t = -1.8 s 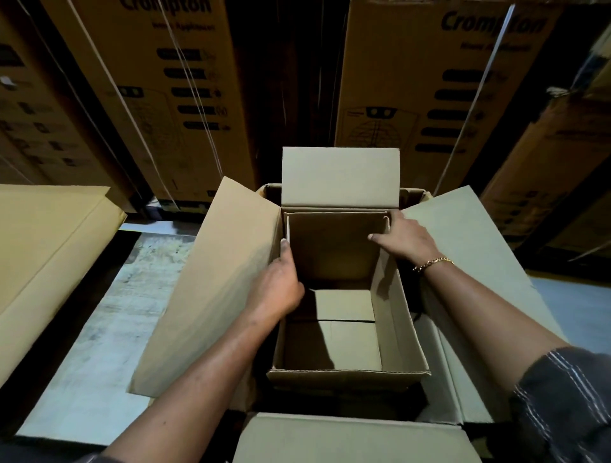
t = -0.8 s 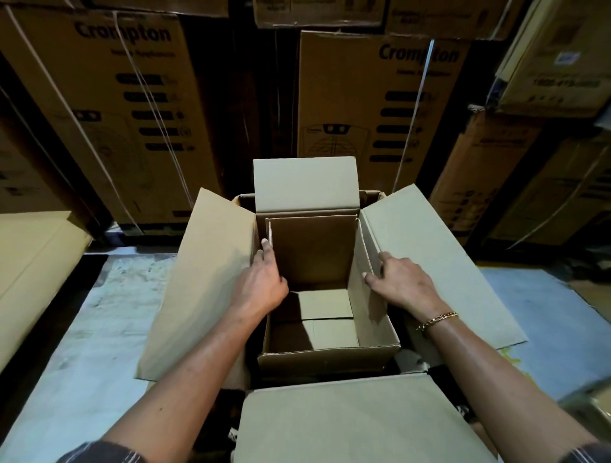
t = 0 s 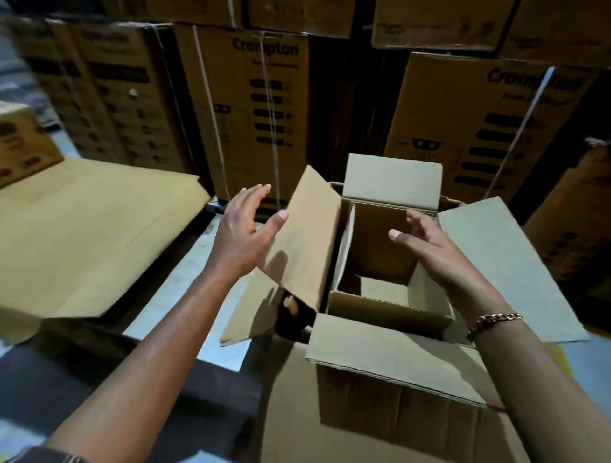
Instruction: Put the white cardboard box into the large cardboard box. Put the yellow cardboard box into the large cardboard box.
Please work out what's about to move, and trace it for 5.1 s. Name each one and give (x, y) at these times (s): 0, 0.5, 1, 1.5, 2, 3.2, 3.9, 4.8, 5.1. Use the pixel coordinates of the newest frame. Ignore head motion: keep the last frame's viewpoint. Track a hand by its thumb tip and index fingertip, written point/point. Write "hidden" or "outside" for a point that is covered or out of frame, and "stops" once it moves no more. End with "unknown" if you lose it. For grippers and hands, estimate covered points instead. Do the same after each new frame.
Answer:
yellow cardboard box: hidden outside outside outside outside (5, 173) (20, 176) (5, 166) (22, 202)
left hand: (282, 210)/(268, 184) (20, 231)/(6, 211) outside outside outside outside outside outside outside
right hand: (391, 230)/(405, 205) (127, 204)/(149, 184) outside outside outside outside outside outside outside

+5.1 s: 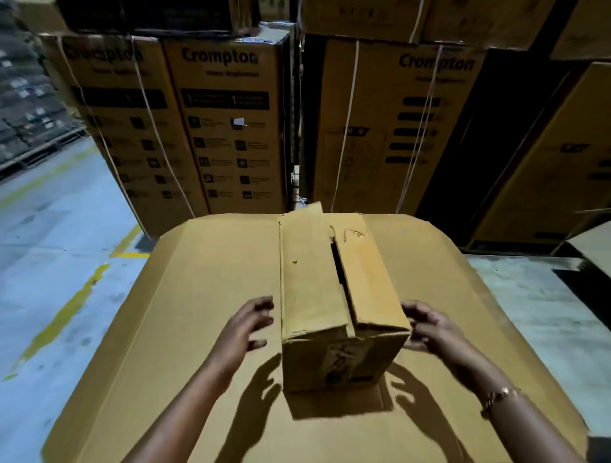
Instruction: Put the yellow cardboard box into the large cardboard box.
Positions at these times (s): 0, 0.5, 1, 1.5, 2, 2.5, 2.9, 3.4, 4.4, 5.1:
yellow cardboard box: (339, 301) (343, 295) (537, 285) outside outside outside outside outside outside outside
left hand: (268, 309)/(276, 297) (328, 287)/(311, 268) (591, 341)/(516, 266) outside outside outside outside outside outside outside
right hand: (404, 325)/(391, 308) (376, 285)/(382, 286) outside outside outside outside outside outside outside outside

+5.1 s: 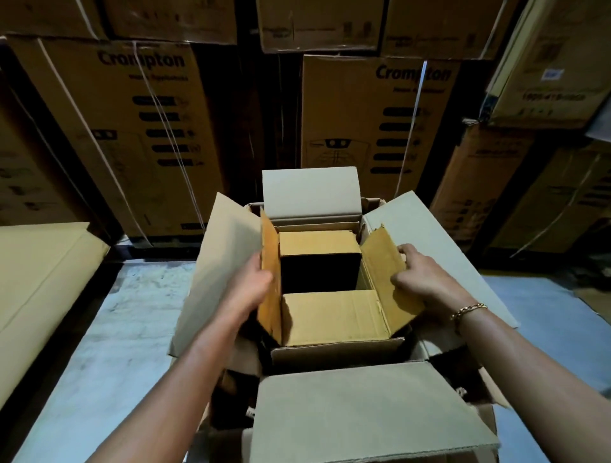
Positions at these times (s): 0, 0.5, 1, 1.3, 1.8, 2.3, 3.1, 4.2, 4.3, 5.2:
yellow cardboard box: (329, 282) (331, 288) (330, 288) (328, 310) (326, 289) (323, 284) (321, 282) (333, 299) (331, 293) (325, 287)
left hand: (275, 268)/(270, 252) (268, 288)/(250, 265) (298, 293)/(286, 279) (303, 333)/(288, 298) (306, 296)/(289, 262) (297, 260)/(289, 221) (296, 259)/(291, 222) (328, 326)/(303, 311) (326, 317)/(302, 295) (296, 254)/(290, 225)
right hand: (391, 275)/(397, 250) (400, 289)/(388, 262) (359, 289)/(375, 325) (336, 347)/(348, 349) (342, 250)/(353, 238) (337, 240)/(338, 216) (336, 305)/(337, 297) (345, 340)/(355, 312) (347, 315)/(356, 287) (340, 251)/(343, 224)

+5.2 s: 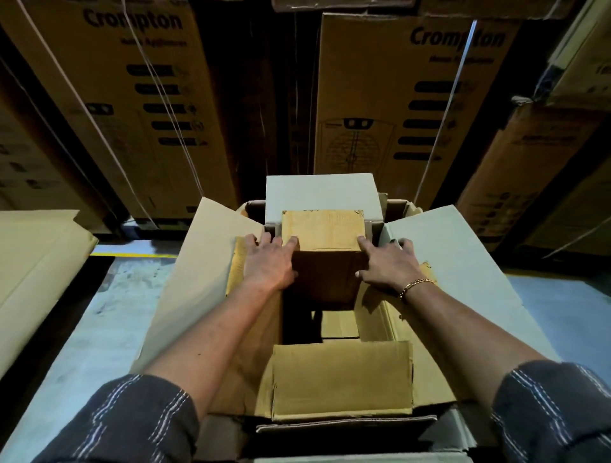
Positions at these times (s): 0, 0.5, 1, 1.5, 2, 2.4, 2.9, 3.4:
yellow cardboard box: (332, 313) (331, 310) (331, 336) (331, 335) (329, 327) (328, 336) (330, 336) (329, 329)
left hand: (299, 271)/(293, 233) (300, 278)/(291, 230) (300, 285)/(294, 238) (308, 287)/(295, 242) (305, 286)/(298, 240) (305, 289)/(300, 241) (310, 283)/(298, 241) (304, 294)/(294, 244)
right hand: (354, 270)/(359, 234) (351, 324)/(357, 277) (375, 438)/(369, 338) (381, 462)/(370, 371) (370, 420)/(366, 345) outside/(372, 376) outside/(380, 408) (377, 400)/(380, 344)

